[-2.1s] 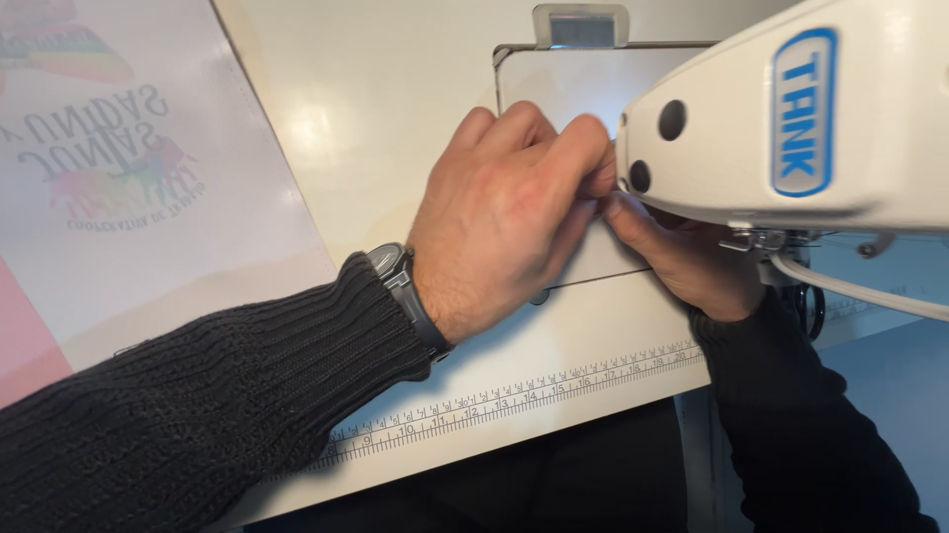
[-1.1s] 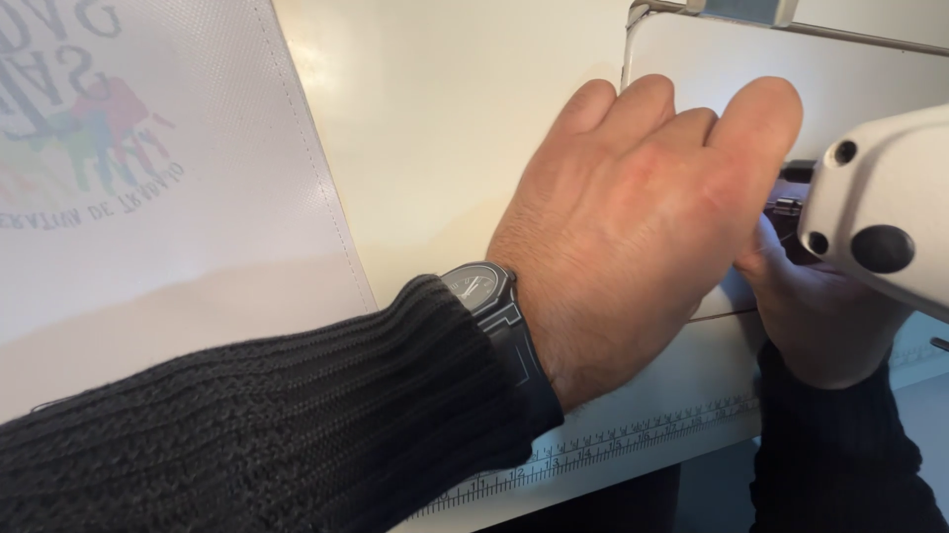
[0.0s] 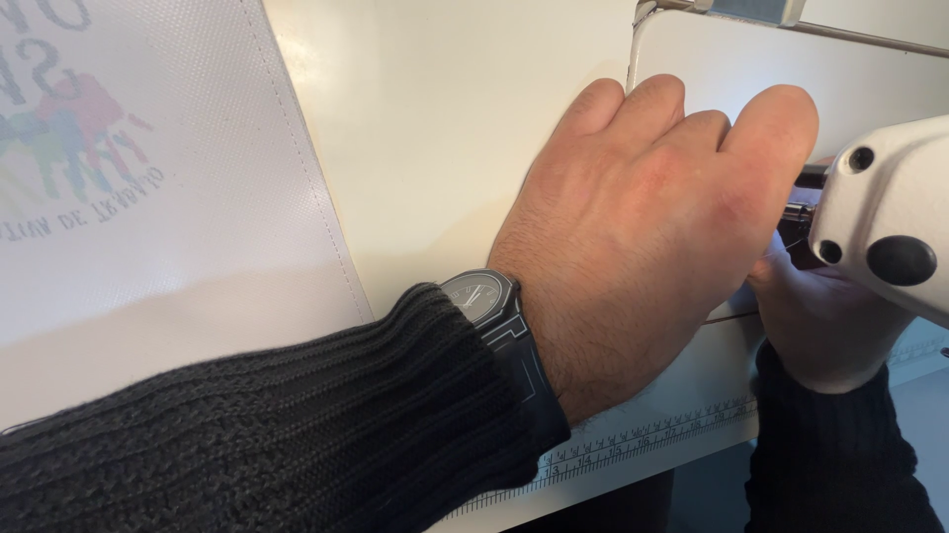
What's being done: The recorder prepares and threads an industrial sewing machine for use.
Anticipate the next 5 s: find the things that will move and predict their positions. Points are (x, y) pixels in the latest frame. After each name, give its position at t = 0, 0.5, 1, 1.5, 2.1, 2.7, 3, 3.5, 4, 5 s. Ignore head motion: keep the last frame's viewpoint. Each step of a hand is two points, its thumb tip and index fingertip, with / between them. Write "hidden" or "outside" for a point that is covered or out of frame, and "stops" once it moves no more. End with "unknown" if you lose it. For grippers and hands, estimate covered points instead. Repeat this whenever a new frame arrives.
thin white sewing thread: (795, 244) (793, 243) hidden hidden hidden hidden hidden (756, 235) (719, 235) (792, 234)
left hand: (726, 223)/(741, 183) (727, 235)/(748, 179) (732, 219)/(762, 172) (711, 214)/(770, 160) (704, 194)/(749, 170) (753, 193)/(757, 184) (771, 204)/(759, 189) (767, 242)/(755, 207) (737, 243)/(740, 212) (693, 199)/(685, 200)
right hand: (743, 218)/(807, 186) (742, 221)/(806, 185) (742, 216)/(810, 180) (740, 219)/(805, 189) (745, 221)/(789, 186) (746, 221)/(786, 184) (744, 219)/(794, 197) (734, 247)/(768, 200) (726, 234)/(738, 203) (735, 201)/(780, 178)

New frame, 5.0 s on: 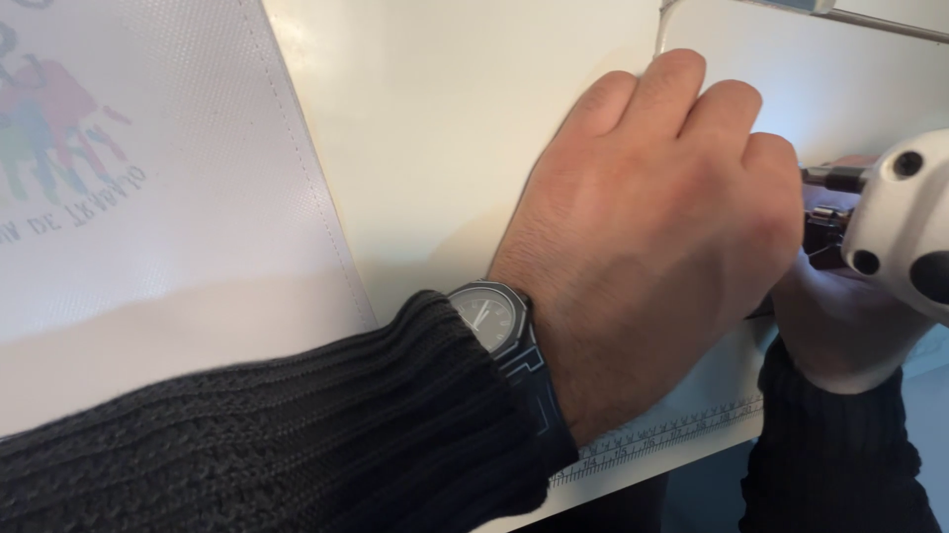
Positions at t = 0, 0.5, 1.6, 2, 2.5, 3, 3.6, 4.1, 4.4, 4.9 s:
left hand: (714, 213)/(706, 214) (713, 199)/(693, 221) (701, 211)/(688, 226) (707, 210)/(690, 228) (704, 206)/(689, 223) (708, 211)/(691, 224) (713, 212)/(694, 222) (711, 219)/(695, 226) (710, 223)/(692, 229) (716, 216)/(703, 217)
right hand: (751, 206)/(801, 182) (735, 219)/(811, 185) (760, 209)/(808, 185) (756, 207)/(800, 187) (756, 204)/(807, 185) (758, 213)/(819, 186) (757, 204)/(820, 185) (759, 202)/(820, 187) (756, 206)/(821, 180) (764, 212)/(830, 183)

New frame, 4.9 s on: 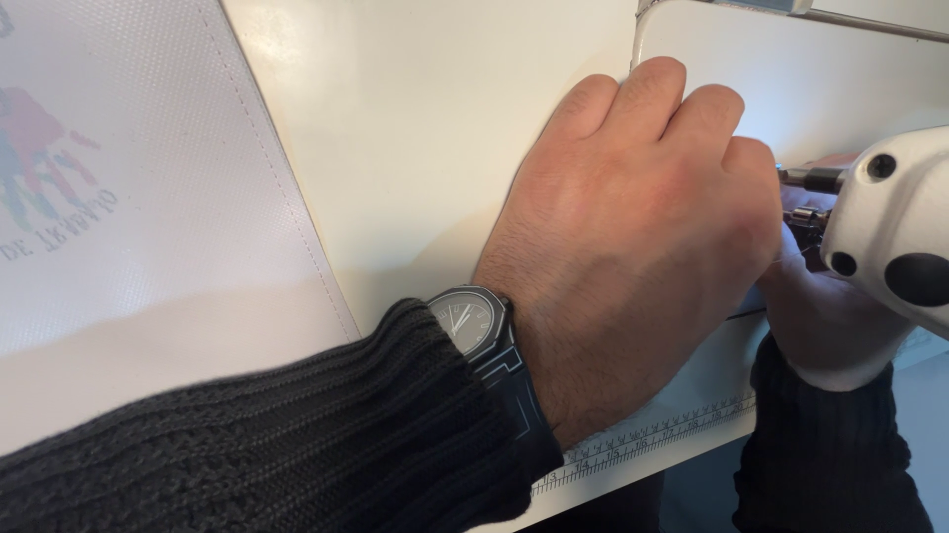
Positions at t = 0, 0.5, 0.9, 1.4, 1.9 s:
left hand: (703, 217)/(691, 218) (694, 221)/(681, 204) (660, 214)/(666, 220) (664, 208)/(666, 216) (673, 225)/(670, 208)
right hand: (753, 210)/(817, 180) (738, 208)/(795, 178) (733, 211)/(807, 178) (732, 213)/(805, 180) (727, 218)/(802, 185)

